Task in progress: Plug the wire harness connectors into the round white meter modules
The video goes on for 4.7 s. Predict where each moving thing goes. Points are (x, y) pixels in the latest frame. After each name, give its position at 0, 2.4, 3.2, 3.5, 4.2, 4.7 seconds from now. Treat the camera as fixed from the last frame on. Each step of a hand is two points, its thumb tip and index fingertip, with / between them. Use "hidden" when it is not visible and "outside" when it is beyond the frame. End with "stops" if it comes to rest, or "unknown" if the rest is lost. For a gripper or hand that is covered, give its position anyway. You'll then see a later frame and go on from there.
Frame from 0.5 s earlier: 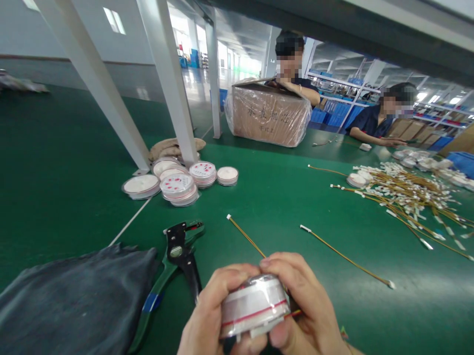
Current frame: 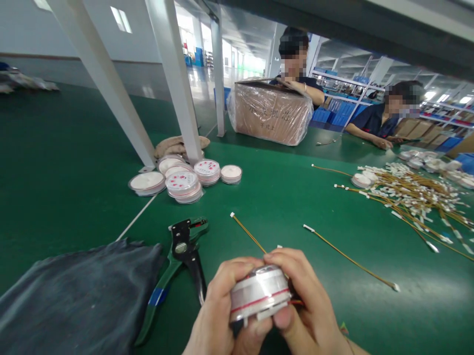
round white meter module: (259, 294) (389, 207) (389, 207) (389, 207) hidden hidden
round white meter module: (231, 175) (224, 194) (258, 212) (290, 239) hidden hidden
yellow wire harness with white connectors: (250, 235) (250, 235) outside hidden hidden hidden
yellow wire harness with white connectors: (296, 302) (428, 235) (428, 235) hidden hidden hidden
right hand: (279, 331)/(269, 264) (238, 202)/(227, 196) (342, 338)/(327, 334) outside/(451, 333) outside outside

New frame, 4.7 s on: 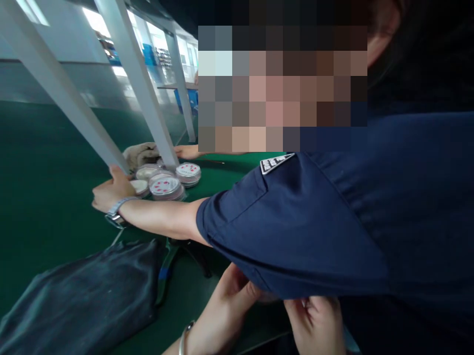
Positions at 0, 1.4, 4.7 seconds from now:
left hand: (265, 277)/(266, 254) outside/(255, 314) unknown
right hand: (286, 296)/(283, 288) (280, 353)/outside unknown

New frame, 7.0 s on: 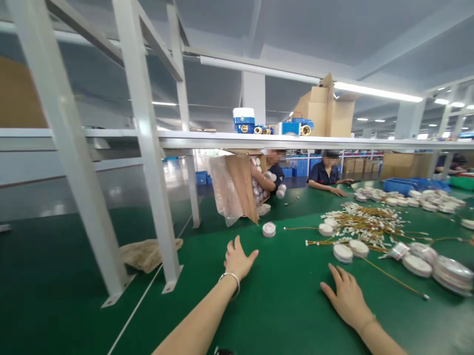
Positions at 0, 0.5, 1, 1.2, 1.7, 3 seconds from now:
plastic-wrapped cardboard box: (238, 185) (238, 185) (238, 186) (236, 187) (234, 187) (232, 193)
left hand: (252, 248)/(241, 237) (273, 219)/(263, 215) (261, 222)/(250, 218) (252, 223)/(241, 219) (228, 215)/(222, 217) (248, 257)/(243, 253)
right hand: (324, 285)/(331, 268) (320, 275)/(324, 259) (320, 277)/(322, 266) (322, 279)/(323, 268) (322, 280)/(323, 269) (327, 284)/(328, 272)

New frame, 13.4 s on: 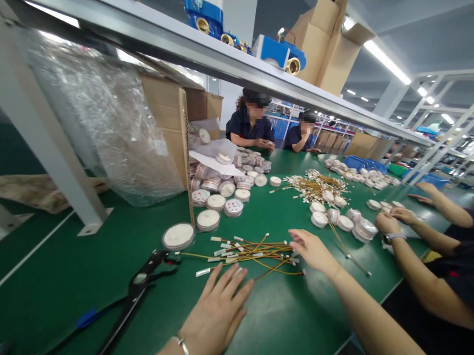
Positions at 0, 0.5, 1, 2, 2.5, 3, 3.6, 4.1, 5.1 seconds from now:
round white meter module: (179, 237) (179, 237) (179, 237) (247, 245) (264, 253) (266, 264) (262, 253) (264, 264) (263, 254)
yellow wire harness with white connectors: hidden (218, 294) (249, 278) (269, 284) (278, 239) (282, 236) (277, 255) (281, 250) (272, 241)
left hand: (241, 309)/(258, 285) (198, 315)/(199, 317) (230, 313)/(239, 317) (260, 241)/(240, 231) (257, 252)/(257, 239) (255, 260)/(258, 258) (265, 240)/(261, 234) (267, 245)/(263, 240) (270, 246)/(263, 232)
right hand: (293, 243)/(288, 233) (298, 275)/(292, 272) (253, 252)/(245, 261) (272, 231)/(266, 233) (281, 233)/(276, 232) (282, 239)/(278, 236) (282, 227)/(278, 227) (279, 231)/(278, 230) (272, 242)/(270, 242)

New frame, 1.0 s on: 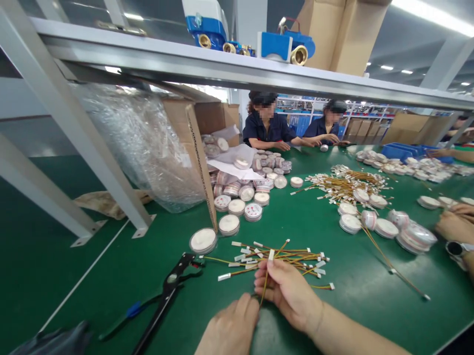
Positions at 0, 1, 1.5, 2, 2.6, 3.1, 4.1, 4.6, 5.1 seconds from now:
round white meter module: (203, 241) (265, 250) (284, 258) (285, 271) (282, 257) (284, 269) (282, 259) stops
yellow wire harness with white connectors: (265, 286) (284, 297) (296, 245) (299, 243) (294, 263) (299, 259) (289, 248) (286, 247) (290, 244)
left hand: (248, 319)/(257, 324) (271, 250)/(254, 236) (275, 258)/(272, 245) (271, 267)/(273, 266) (282, 246)/(279, 238) (283, 252)/(281, 245) (287, 253)/(280, 237) (286, 256)/(279, 235) (280, 256)/(275, 235)
right hand: (267, 260)/(261, 268) (286, 238)/(281, 240) (299, 239)/(294, 237) (299, 246)/(295, 242) (300, 232)/(296, 232) (296, 237)/(295, 236) (289, 248)/(287, 249) (288, 248)/(287, 248) (288, 247)/(292, 248)

